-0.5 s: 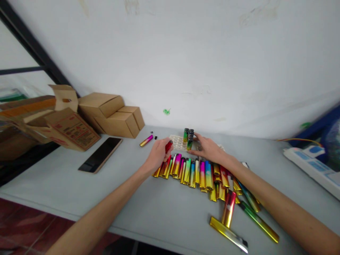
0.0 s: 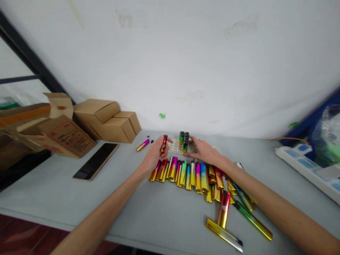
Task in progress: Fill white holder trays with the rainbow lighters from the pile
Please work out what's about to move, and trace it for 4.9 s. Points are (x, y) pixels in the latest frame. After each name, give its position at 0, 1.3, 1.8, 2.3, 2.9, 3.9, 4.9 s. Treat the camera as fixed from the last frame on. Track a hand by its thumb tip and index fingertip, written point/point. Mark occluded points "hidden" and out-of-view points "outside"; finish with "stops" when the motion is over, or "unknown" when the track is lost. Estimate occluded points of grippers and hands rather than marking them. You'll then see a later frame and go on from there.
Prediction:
red and gold lighter: (164, 144) (181, 139) stops
magenta and gold lighter: (152, 174) (152, 174) (152, 174) (151, 169) (156, 148) (161, 142) (179, 141)
left hand: (165, 136)/(171, 144) (182, 144)/(181, 141) (161, 160)/(154, 161) (158, 164)/(151, 167) (163, 148)/(157, 153) (167, 141)/(166, 145) (183, 146)/(182, 141)

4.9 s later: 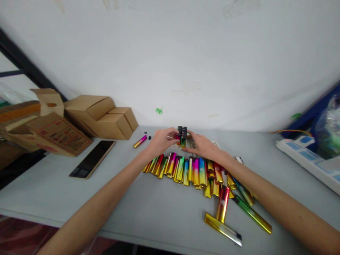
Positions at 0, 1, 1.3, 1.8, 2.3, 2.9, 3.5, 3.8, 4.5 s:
magenta and gold lighter: (148, 166) (146, 163) (145, 151) (154, 144) (154, 145) (168, 141) (149, 182) (139, 188) (172, 138)
left hand: (181, 141)/(179, 136) (151, 159)/(146, 163) (153, 151)/(149, 155) (160, 132)/(160, 147) (158, 137)/(157, 150) (168, 136)/(170, 136) (153, 163)/(161, 158) (139, 193)/(142, 184) (176, 142)/(169, 131)

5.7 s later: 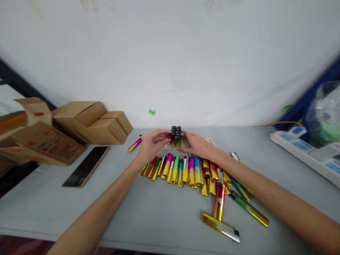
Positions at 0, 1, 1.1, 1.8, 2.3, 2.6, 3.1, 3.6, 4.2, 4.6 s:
green and gold lighter: (146, 168) (146, 168) (146, 168) (141, 167) (144, 140) (142, 143) (139, 144) (153, 136) (166, 130) (167, 133)
left hand: (171, 141)/(171, 133) (173, 145)/(175, 134) (172, 145)/(172, 133) (152, 159)/(144, 163) (155, 141)/(154, 141) (158, 139)/(154, 148) (152, 140)/(147, 150) (158, 138)/(160, 134) (171, 130)/(169, 127) (170, 135)/(169, 132)

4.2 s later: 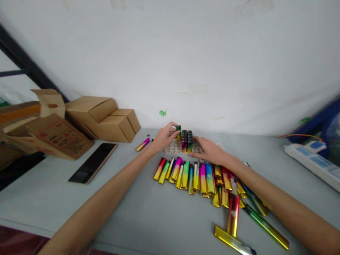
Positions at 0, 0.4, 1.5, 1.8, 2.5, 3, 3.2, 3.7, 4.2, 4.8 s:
red and gold lighter: (159, 169) (159, 169) (158, 163) (161, 136) (155, 148) (158, 147) (160, 144) (172, 136) (177, 137) (178, 140)
left hand: (182, 133)/(179, 129) (181, 137)/(179, 134) (163, 162)/(157, 167) (168, 138)/(166, 138) (156, 141)/(154, 153) (158, 135)/(168, 144) (163, 138)/(169, 136) (177, 138)/(175, 134) (180, 138)/(176, 133) (180, 140)/(177, 139)

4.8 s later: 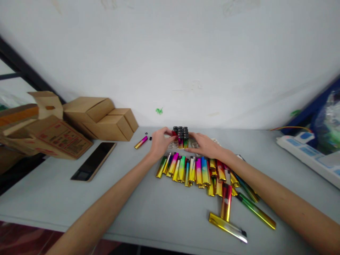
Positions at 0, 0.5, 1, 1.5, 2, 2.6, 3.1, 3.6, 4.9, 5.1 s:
green and gold lighter: (161, 166) (161, 166) (161, 166) (161, 166) (161, 164) (162, 137) (157, 145) (160, 139) (175, 136) (175, 137)
left hand: (177, 136)/(174, 136) (175, 141)/(174, 136) (173, 139)/(178, 131) (165, 154)/(163, 154) (164, 161)/(158, 168) (167, 135)/(168, 134) (165, 141)/(158, 154) (165, 139)/(163, 142) (177, 139)/(173, 138) (175, 140)/(174, 141)

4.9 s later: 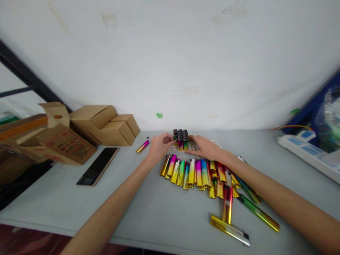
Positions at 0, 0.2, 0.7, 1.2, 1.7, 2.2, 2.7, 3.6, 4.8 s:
silver and gold lighter: (165, 166) (165, 166) (165, 166) (157, 162) (157, 143) (166, 151) (160, 146) (161, 147) (162, 140)
left hand: (178, 142)/(174, 141) (176, 143)/(175, 144) (170, 160)/(163, 163) (167, 156)/(160, 158) (172, 140)/(169, 142) (172, 139)/(176, 149) (174, 140)/(167, 152) (173, 141)/(167, 153) (168, 140)/(169, 142)

